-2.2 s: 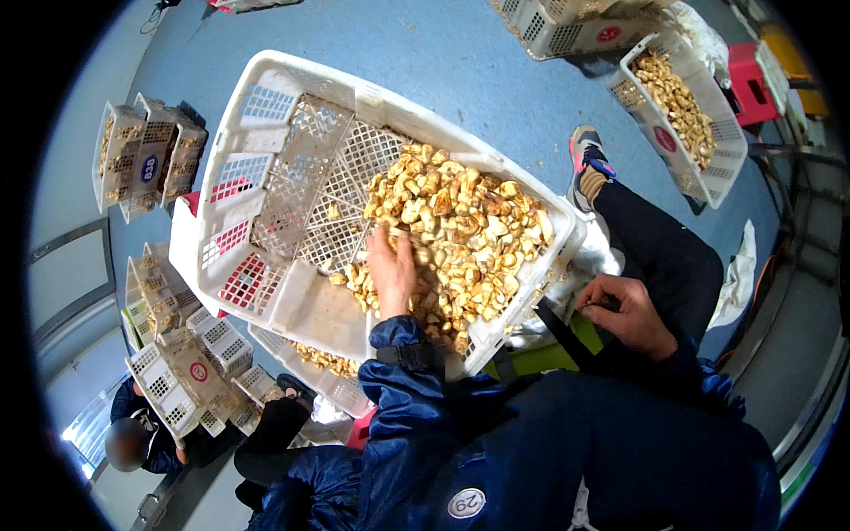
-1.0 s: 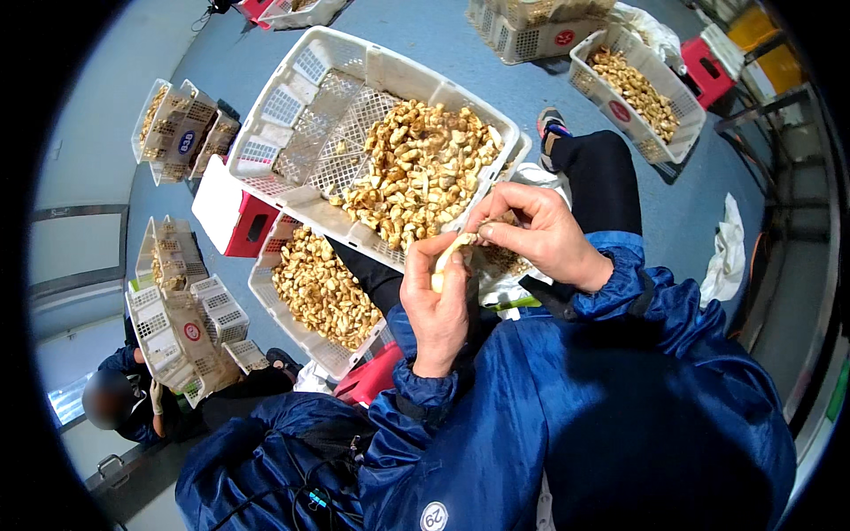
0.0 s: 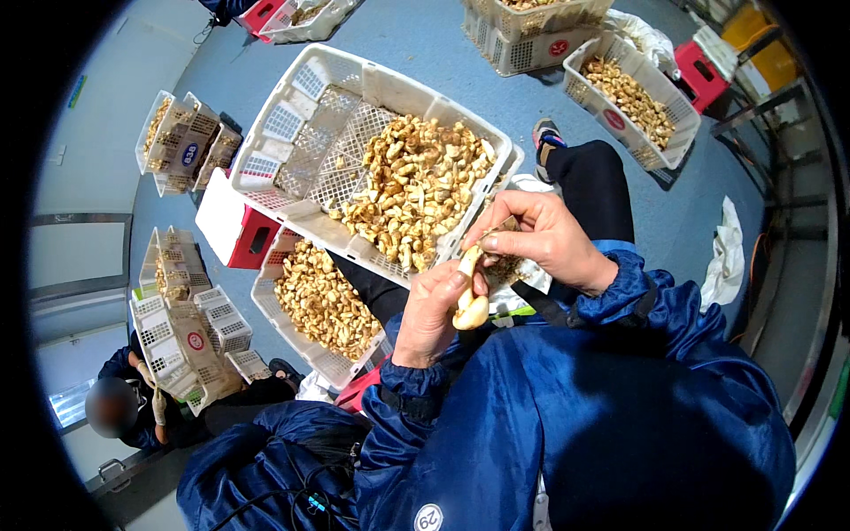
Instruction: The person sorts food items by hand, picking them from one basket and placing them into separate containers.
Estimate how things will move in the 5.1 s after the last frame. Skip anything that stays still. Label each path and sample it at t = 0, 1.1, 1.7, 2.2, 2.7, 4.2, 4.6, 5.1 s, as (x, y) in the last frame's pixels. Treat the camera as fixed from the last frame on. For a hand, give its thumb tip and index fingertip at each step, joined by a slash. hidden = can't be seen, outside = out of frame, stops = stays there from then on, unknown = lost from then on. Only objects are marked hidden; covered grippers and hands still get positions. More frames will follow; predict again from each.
small trimming knife: (486, 239) (519, 235) (476, 243) (488, 234) (480, 232) (484, 244) stops
stubby cream mushroom: hidden (387, 248) (427, 251) (463, 248) (465, 255) (465, 259) (465, 257) (465, 250)
left hand: (458, 272)/(484, 284) (393, 262)/(388, 249) (421, 257)/(430, 232) (465, 260)/(460, 231) (472, 269)/(461, 240) (472, 272)/(469, 242) (470, 273)/(466, 240) (469, 262)/(466, 241)
right hand: (486, 240)/(492, 242) (508, 237)/(511, 241) (481, 251)/(493, 248) (485, 247)/(499, 246) (495, 226)/(496, 225) (487, 252)/(494, 247) (493, 243)/(500, 240) (483, 260)/(495, 254)

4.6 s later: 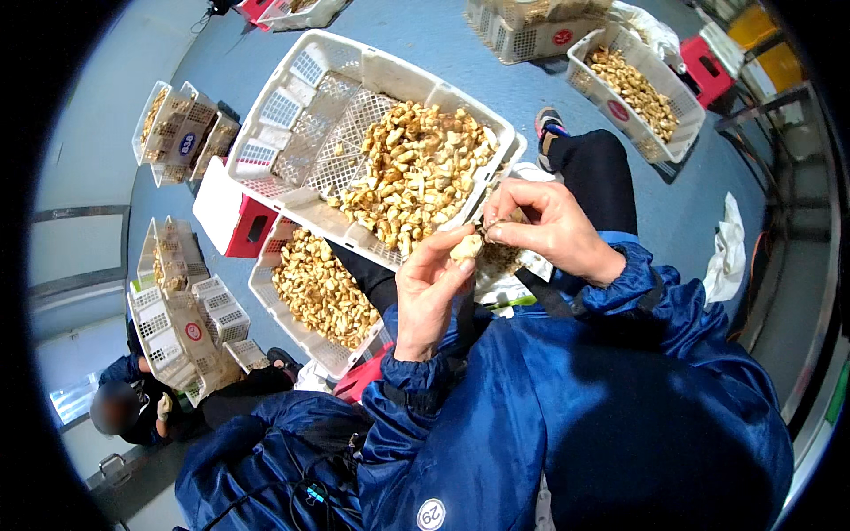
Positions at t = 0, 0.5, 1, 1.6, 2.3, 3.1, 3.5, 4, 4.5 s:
small trimming knife: (483, 228) (481, 234) (479, 239) (483, 233) (479, 242) (485, 243) (488, 246) stops
left hand: (471, 264)/(467, 230) (471, 253)/(467, 231) (431, 248)/(451, 241) (456, 253)/(461, 242) (471, 260)/(456, 243) (476, 262)/(463, 244) (479, 264)/(468, 250) (484, 267)/(472, 250) (469, 257)/(473, 242)
right hand: (496, 234)/(503, 231) (485, 251)/(497, 246) (486, 248)/(495, 240) (489, 241)/(497, 240) (487, 254)/(499, 247) (490, 252)/(506, 247) (491, 256)/(503, 252) (491, 245)/(502, 245) (492, 246)/(495, 244)

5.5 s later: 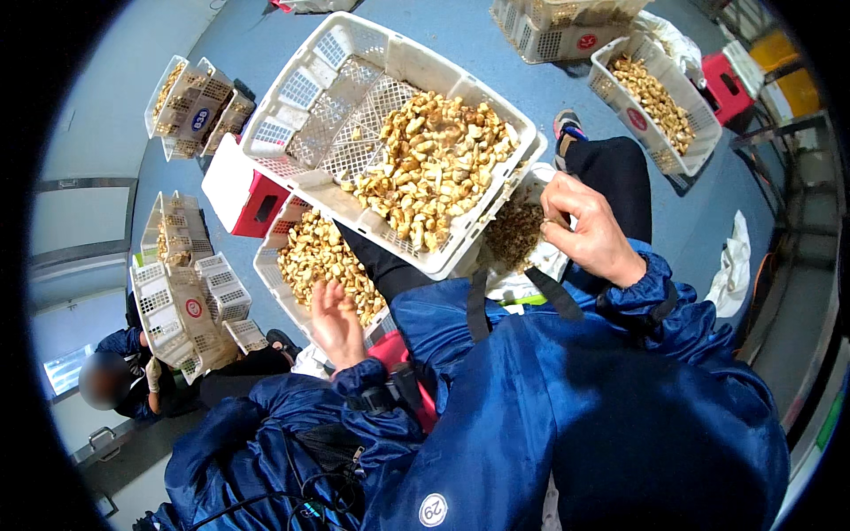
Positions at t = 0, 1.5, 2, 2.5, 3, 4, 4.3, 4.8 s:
small trimming knife: (550, 222) (564, 211) (559, 210) (555, 207) (561, 204) (519, 212) (521, 214) (524, 218)
left hand: (320, 287)/(323, 275) (454, 192)/(455, 178) (458, 193)/(460, 178) (459, 185)/(465, 181) (461, 198)/(457, 193) (499, 232)/(489, 213) (502, 236)/(491, 212) (503, 238)/(491, 210)
right hand: (549, 227)/(566, 223) (559, 216)/(570, 211) (553, 216)/(563, 210) (551, 214)/(562, 208) (554, 210)/(564, 204) (520, 219)/(535, 222) (520, 217)/(533, 221) (521, 226)/(536, 227)

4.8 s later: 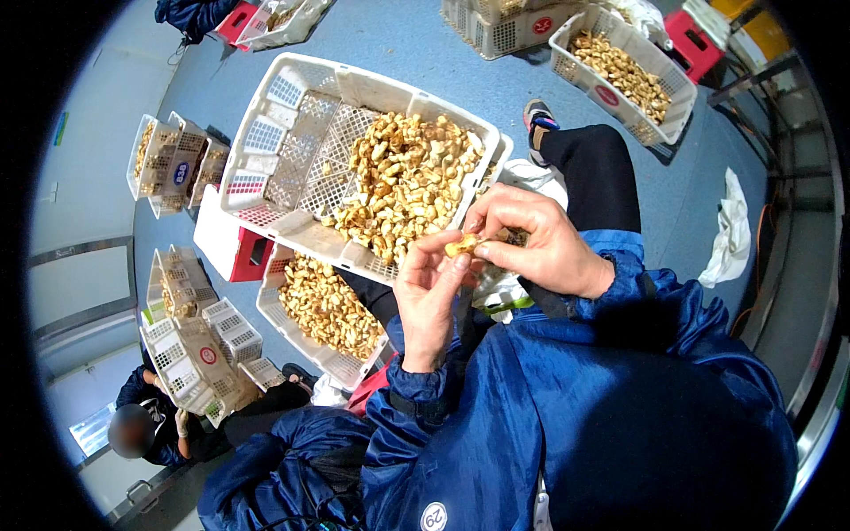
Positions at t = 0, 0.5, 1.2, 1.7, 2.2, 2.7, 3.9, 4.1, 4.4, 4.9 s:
small trimming knife: (483, 240) (477, 237) (476, 236) (475, 237) (520, 236) (521, 220) (466, 232) (469, 233) (474, 228) (463, 242)
slender cream mushroom: hidden hidden hidden hidden hidden hidden (448, 259) (458, 256) (465, 253) (447, 265)
left hand: (469, 261)/(454, 235) (462, 261)/(456, 239) (462, 266)/(455, 244) (452, 267)/(453, 253) (383, 250)/(374, 234) (427, 216)/(420, 212) (456, 267)/(449, 249) (458, 269)/(450, 254) (457, 270)/(456, 261) (453, 267)/(450, 253)
right hand: (481, 250)/(497, 247) (481, 245)/(500, 244) (483, 251)/(496, 248) (480, 241)/(498, 240) (521, 242)/(527, 235) (523, 229)/(519, 219) (470, 237)/(481, 240) (472, 238)/(481, 238) (471, 237)/(482, 239) (471, 249)/(484, 246)

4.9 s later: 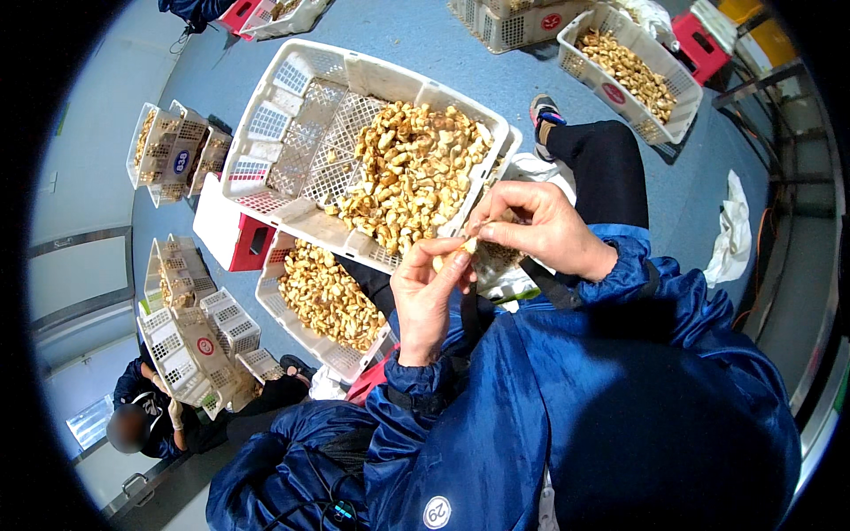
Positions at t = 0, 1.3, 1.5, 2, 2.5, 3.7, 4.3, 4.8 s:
small trimming knife: (478, 228) (527, 218) (529, 218) (521, 198) (525, 201) (476, 206) (520, 203) (528, 192)
yellowish mushroom: hidden hidden hidden hidden (393, 220) (445, 262) hidden hidden
left hand: (465, 254)/(462, 240) (396, 235)/(391, 223) (433, 214)/(429, 201) (410, 210)/(403, 198) (404, 214)/(401, 213) (425, 251)/(444, 240) (363, 215)/(340, 212) (404, 188)/(397, 176)
right hand: (486, 236)/(498, 234) (528, 227)/(533, 219) (532, 223)/(529, 216) (516, 208)/(521, 201) (518, 211)/(524, 203) (480, 209)/(482, 208) (515, 208)/(521, 208) (521, 198)/(523, 197)

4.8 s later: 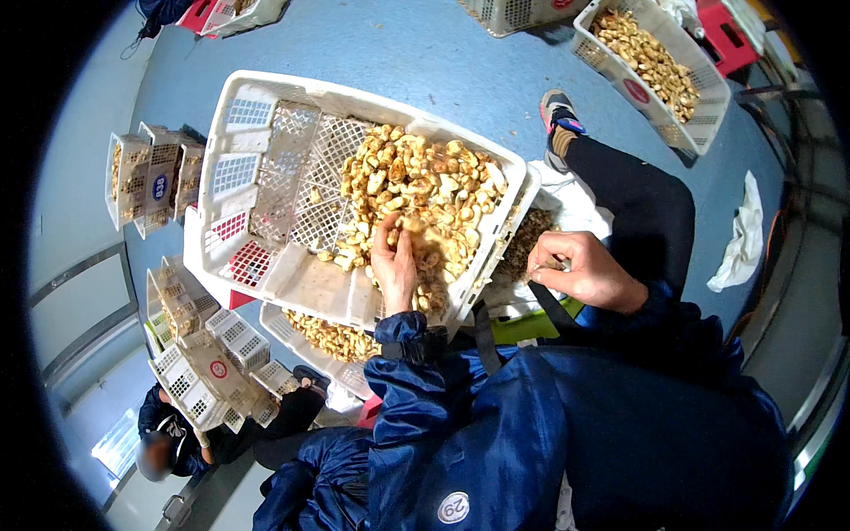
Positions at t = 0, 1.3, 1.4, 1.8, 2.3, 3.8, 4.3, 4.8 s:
small trimming knife: (547, 267) (496, 371) (492, 371) (487, 360) (498, 360) (505, 359) (500, 356) (500, 369)
tan mushroom with thin stem: hidden (458, 374) (457, 373) (460, 364) (475, 365) (484, 362) (489, 357) (484, 369)
left hand: (402, 232)/(392, 215) (475, 374)/(471, 357) (471, 371)/(469, 356) (480, 363)/(472, 350) (499, 364)/(484, 356) (499, 364)/(487, 359) (494, 361)/(483, 359) (497, 367)/(502, 363)
right hand: (539, 275)/(541, 272) (497, 376)/(504, 368) (495, 375)/(501, 371) (504, 363)/(511, 358) (503, 360)/(510, 355) (510, 365)/(512, 355) (506, 361)/(507, 352) (514, 373)/(517, 367)

